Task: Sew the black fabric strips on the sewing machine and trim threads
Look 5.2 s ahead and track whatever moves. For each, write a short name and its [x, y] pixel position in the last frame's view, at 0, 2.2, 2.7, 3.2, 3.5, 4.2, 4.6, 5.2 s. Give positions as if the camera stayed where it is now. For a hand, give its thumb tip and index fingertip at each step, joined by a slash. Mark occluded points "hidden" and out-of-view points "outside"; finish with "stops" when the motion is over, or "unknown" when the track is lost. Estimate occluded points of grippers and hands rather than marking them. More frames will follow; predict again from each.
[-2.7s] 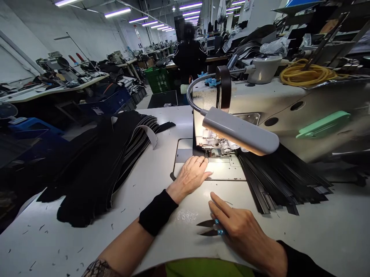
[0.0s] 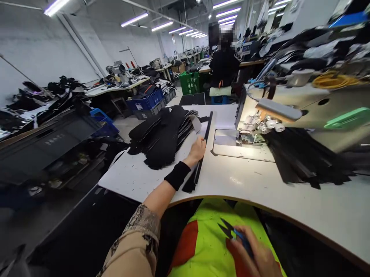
blue-handled thread snips: [237, 235] hidden hidden hidden [238, 179] [241, 203] [277, 174] [324, 150]
black fabric strip with sewn edging: [199, 154] [65, 222] [99, 245] hidden hidden hidden hidden hidden
wide black fabric strip: hidden hidden hidden [168, 136] [167, 135] [221, 180] [221, 172] [222, 171]
left hand: [204, 142]/[205, 143] [75, 247]/[70, 224] [94, 224]/[88, 220] [164, 148]/[161, 141] [165, 142]/[165, 141] [222, 170]/[225, 166] [222, 154]/[222, 144] [222, 153]/[223, 144]

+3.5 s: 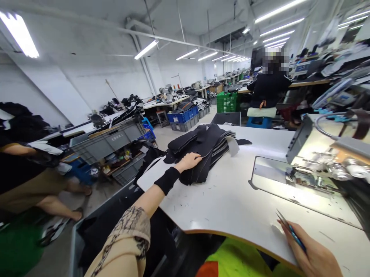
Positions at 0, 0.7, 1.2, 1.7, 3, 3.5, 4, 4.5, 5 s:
blue-handled thread snips: [291, 230] [296, 269] outside outside [295, 222] [292, 218] [299, 224] stops
wide black fabric strip: [203, 152] [265, 222] [263, 210] [264, 210] [262, 210] [276, 212] [281, 209] [285, 207] [284, 207]
narrow black edging strip: hidden hidden hidden outside [292, 229] [292, 223] [296, 219] [300, 218] [299, 218]
left hand: [201, 158]/[200, 156] [267, 210]/[271, 205] [266, 187]/[266, 175] [265, 186]/[267, 175] [274, 188]/[268, 172] [292, 189]/[291, 182] [298, 189]/[295, 183] [300, 187]/[298, 182] [300, 186]/[298, 181]
right hand: [283, 232]/[279, 225] [268, 256]/[264, 251] outside/[355, 228] outside [298, 220]/[280, 197] [305, 215]/[289, 203] [314, 224]/[292, 201] [317, 224]/[295, 202] [317, 225]/[293, 202]

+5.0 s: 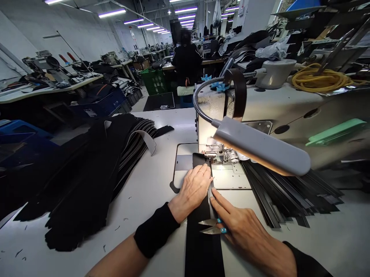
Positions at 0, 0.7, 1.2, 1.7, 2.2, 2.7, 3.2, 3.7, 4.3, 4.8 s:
blue-handled thread snips: [216, 226] [218, 227] [225, 260] [226, 259] [227, 259] [227, 257] [227, 257] [228, 261] stops
wide black fabric strip: [201, 215] [200, 221] [203, 223] [204, 212] [203, 195] [202, 174] [202, 166] [202, 162] [201, 158] [198, 151]
narrow black edging strip: [215, 218] [218, 230] [219, 228] [218, 214] [215, 198] [212, 178] [212, 172] [211, 168] [211, 165] hidden
left hand: [212, 177]/[211, 169] [190, 193]/[201, 174] [210, 211]/[218, 202] [210, 207]/[217, 197] [211, 208]/[217, 195] [207, 207]/[214, 188] [207, 205]/[216, 193] [199, 195]/[214, 186] [218, 193]/[213, 177] [215, 182]/[210, 170]
right hand: [228, 218]/[209, 198] [221, 213]/[211, 200] [225, 240]/[216, 221] [224, 239]/[216, 220] [227, 237]/[216, 220] stops

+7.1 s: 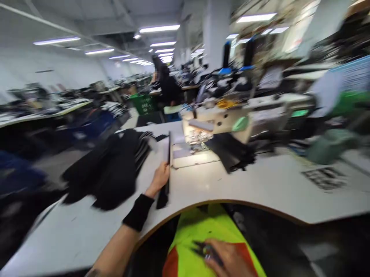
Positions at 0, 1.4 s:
wide black fabric strip: [166, 173] [145, 221]
narrow black edging strip: [169, 165] [147, 210]
left hand: [175, 162]/[174, 165] [146, 224]/[147, 207]

